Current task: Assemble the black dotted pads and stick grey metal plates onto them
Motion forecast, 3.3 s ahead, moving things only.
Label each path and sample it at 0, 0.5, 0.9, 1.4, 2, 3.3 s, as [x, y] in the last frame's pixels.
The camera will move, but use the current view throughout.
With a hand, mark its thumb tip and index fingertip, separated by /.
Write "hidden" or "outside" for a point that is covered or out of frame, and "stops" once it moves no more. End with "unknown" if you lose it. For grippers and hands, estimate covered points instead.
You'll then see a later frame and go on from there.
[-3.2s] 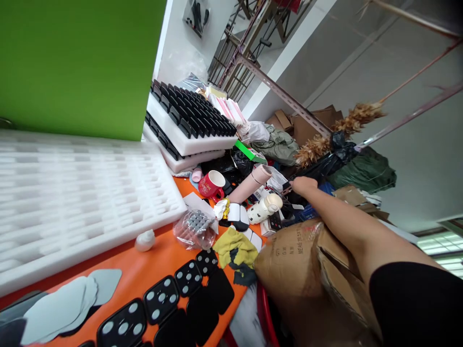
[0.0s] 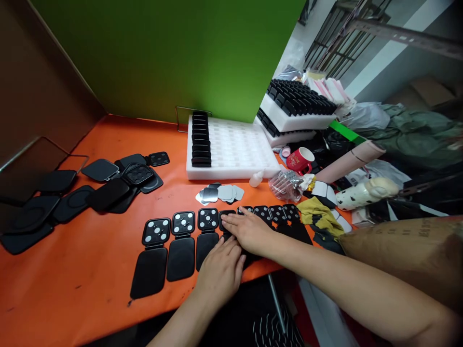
black square cover plate: hidden [239, 252] [221, 224] [206, 224] stops
left hand: [242, 258]/[248, 247] [232, 248]/[238, 253] [210, 262]/[214, 249] stops
right hand: [228, 234]/[219, 225] [247, 237]/[239, 241] [224, 219]/[227, 224] [206, 215]/[210, 219] stops

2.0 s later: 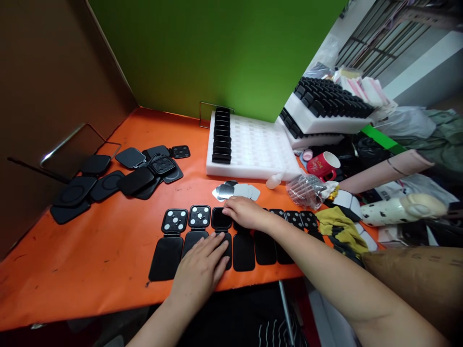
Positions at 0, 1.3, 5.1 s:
black square cover plate: [221, 219] [221, 218] [234, 229]
right hand: [224, 210]/[227, 213] [223, 211]/[227, 213] [330, 189]/[309, 178]

